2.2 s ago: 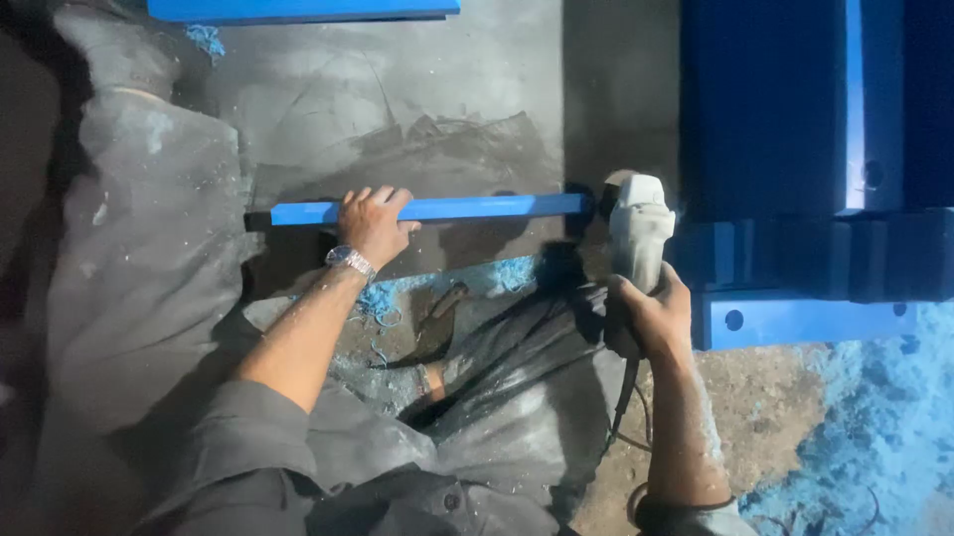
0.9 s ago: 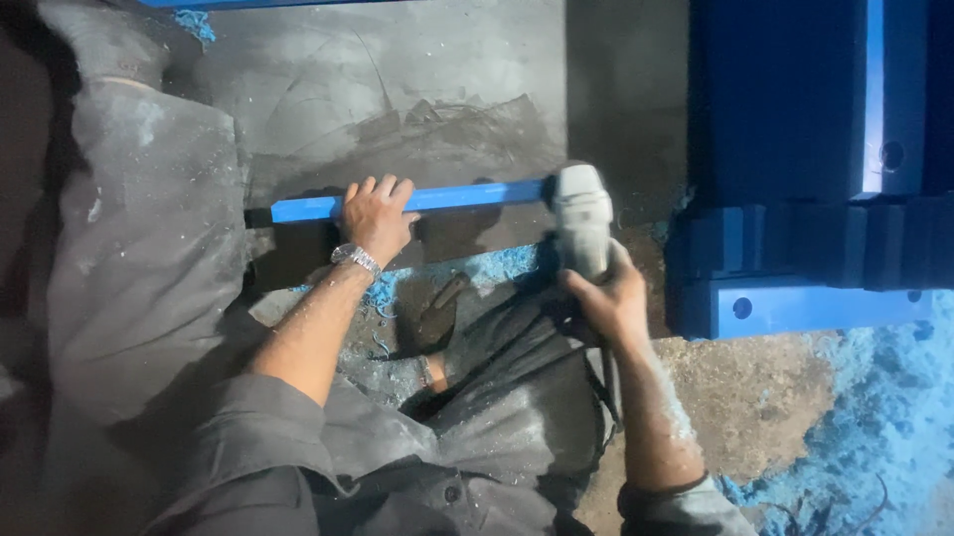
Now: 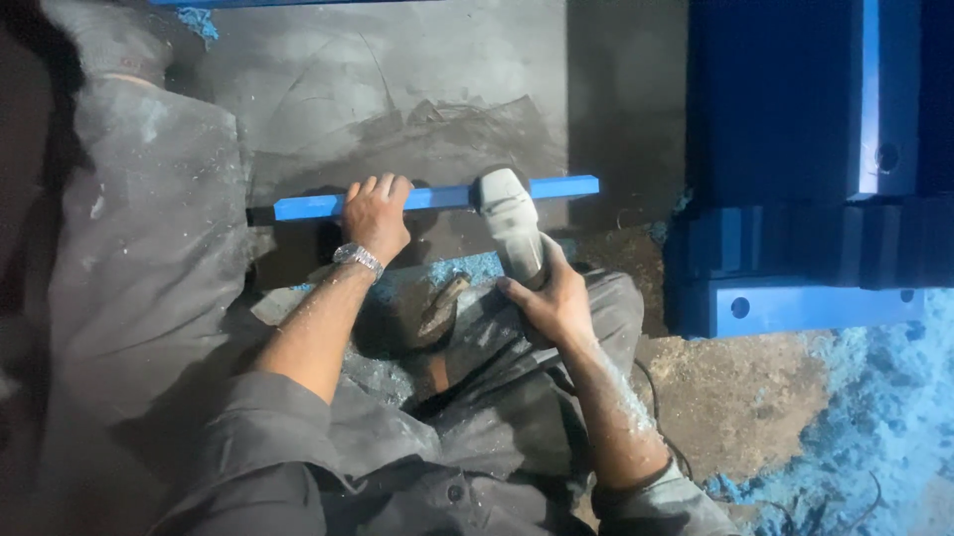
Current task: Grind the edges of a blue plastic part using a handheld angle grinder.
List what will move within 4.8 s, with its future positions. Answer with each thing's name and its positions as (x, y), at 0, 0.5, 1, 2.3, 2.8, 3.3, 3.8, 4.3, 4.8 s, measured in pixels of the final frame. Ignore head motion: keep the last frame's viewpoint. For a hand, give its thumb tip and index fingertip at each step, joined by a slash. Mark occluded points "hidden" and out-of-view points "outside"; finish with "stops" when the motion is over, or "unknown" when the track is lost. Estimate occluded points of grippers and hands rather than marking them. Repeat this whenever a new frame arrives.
blue plastic bar with two holes: (437, 197) (434, 199) (448, 212) (502, 209) (489, 201) (488, 202) (491, 201) (505, 199) (496, 195)
white angle grinder: (516, 240) (673, 261) (615, 262) (584, 266) (431, 263) (439, 261) (465, 266) (367, 274) (425, 265)
left hand: (399, 210)/(407, 192) (410, 224)/(405, 193) (349, 239)/(338, 214) (388, 235)/(371, 212) (369, 227)/(351, 205) (372, 227)/(351, 207) (377, 226)/(359, 207) (365, 233)/(348, 204) (365, 226)/(353, 203)
right hand: (506, 283)/(544, 231) (645, 277)/(662, 262) (590, 294)/(633, 245) (560, 292)/(605, 247) (421, 314)/(457, 242) (426, 311)/(465, 242) (447, 316)/(496, 252) (359, 330)/(387, 248) (412, 311)/(448, 247)

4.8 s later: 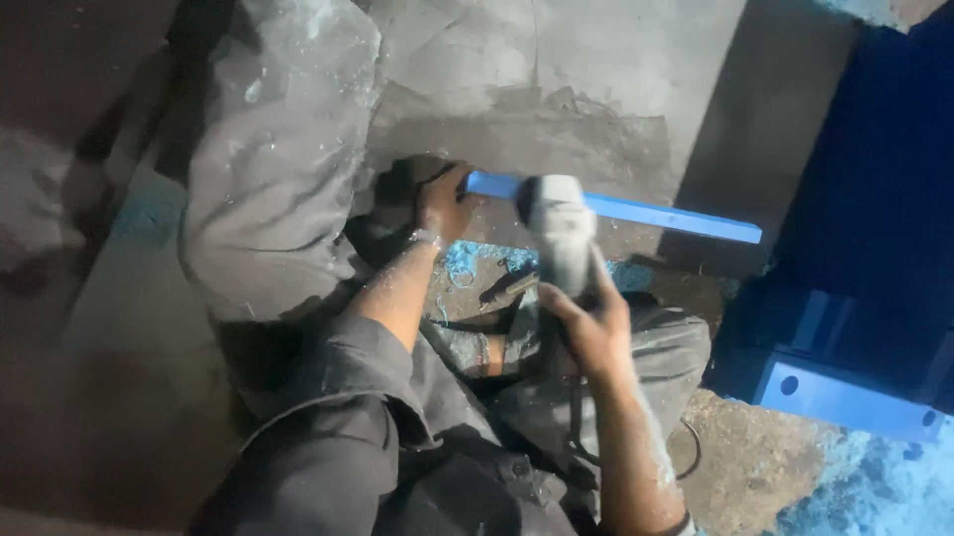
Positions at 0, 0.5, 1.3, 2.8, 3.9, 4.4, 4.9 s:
blue plastic bar with two holes: (614, 208) (643, 214) (619, 225) (610, 212) (603, 209) (614, 215) (628, 215)
white angle grinder: (563, 253) (715, 291) (578, 286) (592, 292) (657, 287) (666, 295) (641, 299)
left hand: (477, 197)/(476, 172) (530, 204)/(524, 162) (479, 202)/(496, 193) (477, 201)/(478, 175) (477, 206)/(472, 181) (477, 176)/(473, 176) (525, 201)/(501, 162)
right hand: (543, 291)/(586, 244) (693, 311)/(728, 277) (557, 331)/(599, 275) (572, 337)/(616, 284) (639, 311)/(681, 273) (647, 319)/(683, 284) (619, 329)/(659, 286)

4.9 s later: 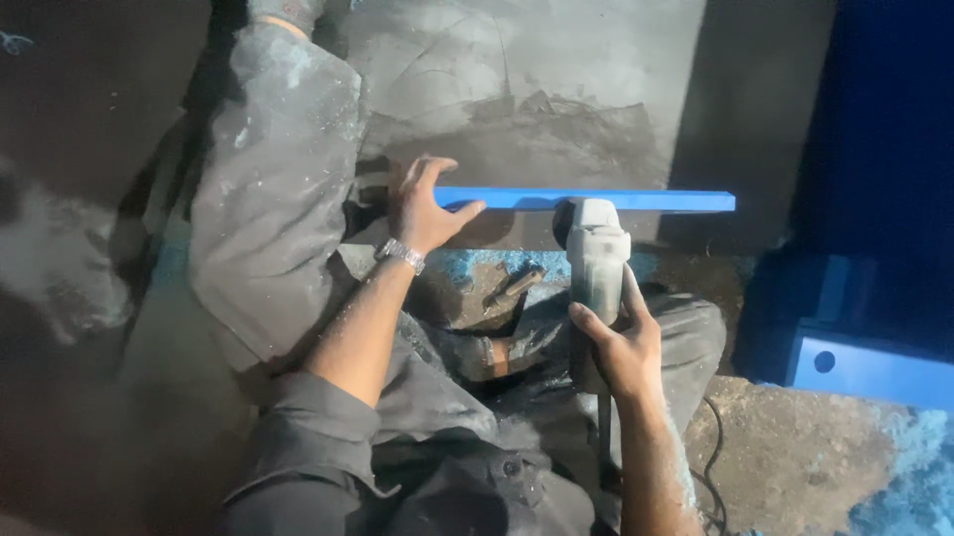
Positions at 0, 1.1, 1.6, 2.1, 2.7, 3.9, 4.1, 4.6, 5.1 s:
blue plastic bar with two holes: (583, 198) (528, 221) (527, 221) (523, 221) (531, 221) (529, 162) (530, 141) (512, 166) (616, 237)
white angle grinder: (596, 278) (574, 282) (604, 287) (731, 297) (719, 304) (723, 314) (724, 315) (745, 345) (800, 438)
left hand: (479, 201)/(452, 168) (453, 220)/(466, 206) (455, 230)/(466, 207) (454, 234)/(462, 206) (462, 222)/(467, 204) (413, 204)/(396, 184) (423, 191)/(410, 158) (525, 191)/(489, 132) (617, 315)/(648, 256)
right hand: (574, 311)/(617, 263) (555, 325)/(598, 269) (582, 327)/(632, 277) (707, 311)/(740, 285) (713, 318)/(725, 287) (716, 330)/(725, 299) (714, 333)/(729, 301) (728, 375)/(751, 330) (735, 490)/(820, 438)

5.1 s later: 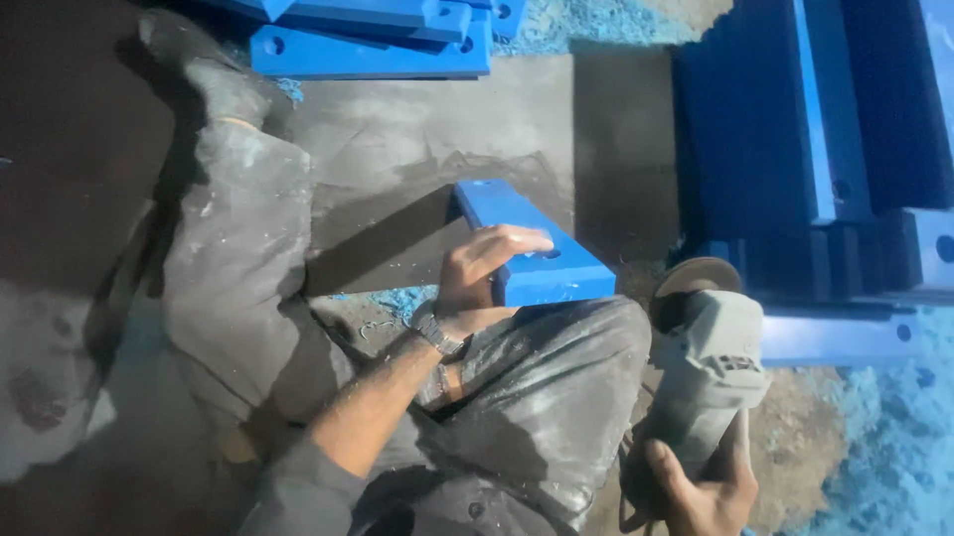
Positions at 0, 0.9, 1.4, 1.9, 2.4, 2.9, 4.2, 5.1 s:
white angle grinder: (698, 387) (657, 408) (650, 403) (628, 409) (610, 414) (687, 453) (654, 446) (666, 452)
left hand: (533, 299)/(546, 246) (551, 283)/(552, 255) (555, 282)/(553, 249) (559, 291)/(554, 252) (554, 292)/(553, 255) (544, 294)/(551, 271) (533, 305)/(551, 295) (528, 299)/(532, 271)
right hand: (655, 440)/(714, 386) (616, 466)/(673, 405) (611, 464)/(658, 406) (592, 474)/(640, 411) (581, 473)/(632, 398) (651, 517)/(706, 459) (634, 500)/(679, 437) (638, 531)/(687, 451)

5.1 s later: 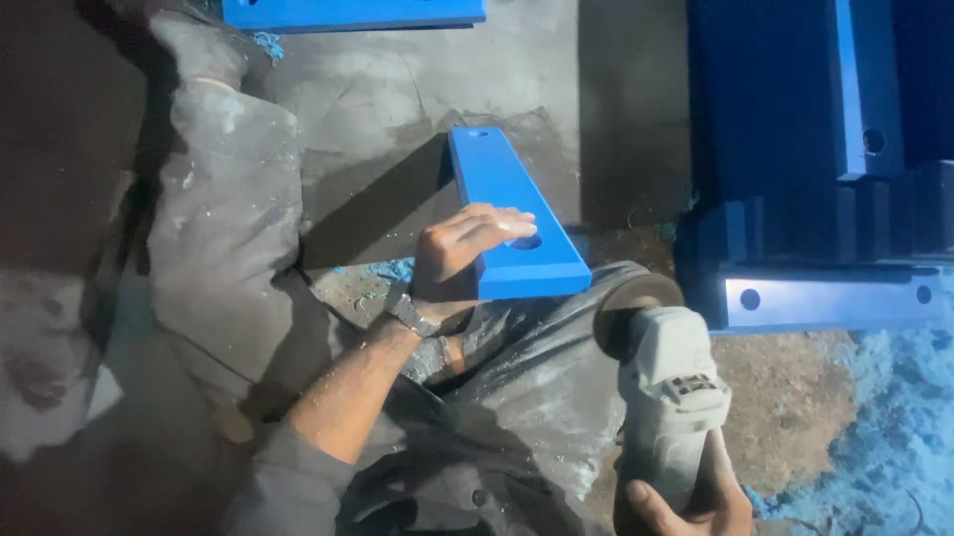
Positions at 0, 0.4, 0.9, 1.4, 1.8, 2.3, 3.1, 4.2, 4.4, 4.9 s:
blue plastic bar with two holes: (508, 203) (511, 200) (510, 201) (511, 200) (513, 200) (509, 190) (440, 198) stops
white angle grinder: (668, 406) (631, 415) (590, 425) (582, 424) (638, 415) (727, 401) (648, 312) (605, 238) (548, 233) (608, 232)
left hand: (523, 260)/(525, 231) (519, 253)/(535, 240) (523, 261)/(543, 246) (534, 262)/(547, 248) (530, 260)/(548, 247) (504, 208)/(519, 200) (504, 208)/(511, 191) (405, 214)/(393, 196) stops
right hand: (639, 483)/(689, 405) (611, 491)/(662, 418) (584, 508)/(623, 413) (575, 498)/(610, 404) (618, 492)/(664, 421) (692, 462)/(748, 403) (623, 347)/(669, 310) (581, 266)/(629, 225) (532, 276)/(577, 222) (582, 257)/(629, 219)

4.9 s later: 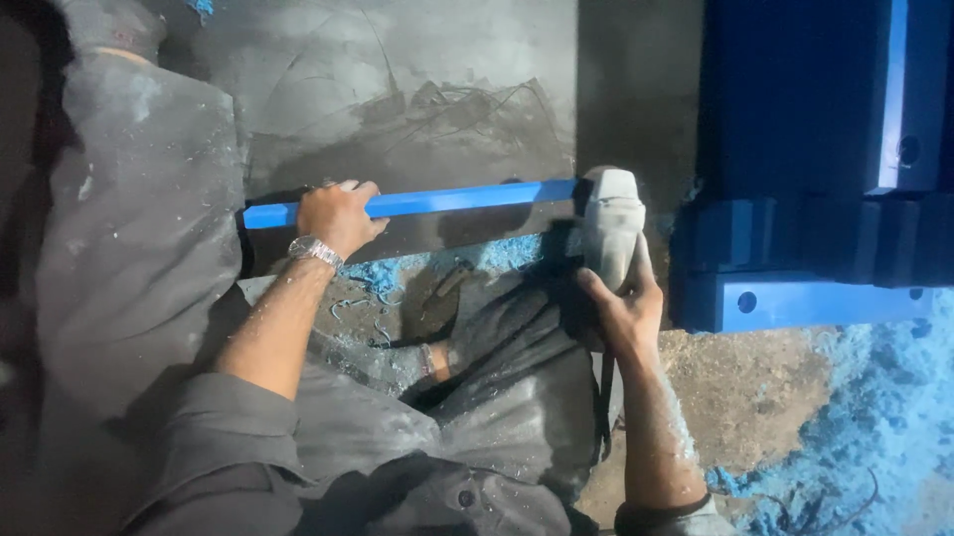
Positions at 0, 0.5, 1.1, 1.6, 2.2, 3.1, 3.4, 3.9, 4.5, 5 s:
blue plastic bar with two holes: (417, 203) (416, 199) (505, 198) (514, 198) (509, 198) (519, 188) (528, 188) (523, 191) (523, 196) (510, 193)
white angle grinder: (611, 246) (569, 247) (632, 254) (553, 247) (622, 251) (505, 245) (398, 259) (475, 255) (403, 275) (607, 257)
left hand: (383, 221)/(371, 201) (382, 221)/(368, 201) (469, 217)/(458, 198) (398, 227)/(394, 209) (397, 227)/(393, 208) (390, 215)/(383, 196) (386, 225)/(377, 193) (400, 214)/(389, 192) (391, 220)/(390, 199) (390, 221)/(378, 201)
right hand: (582, 275)/(633, 229) (547, 288)/(591, 238) (603, 281)/(651, 241) (534, 287)/(586, 231) (592, 274)/(634, 237) (486, 297)/(533, 228) (398, 315)/(429, 233) (458, 306)/(508, 241) (393, 329)/(433, 255) (578, 283)/(608, 243)

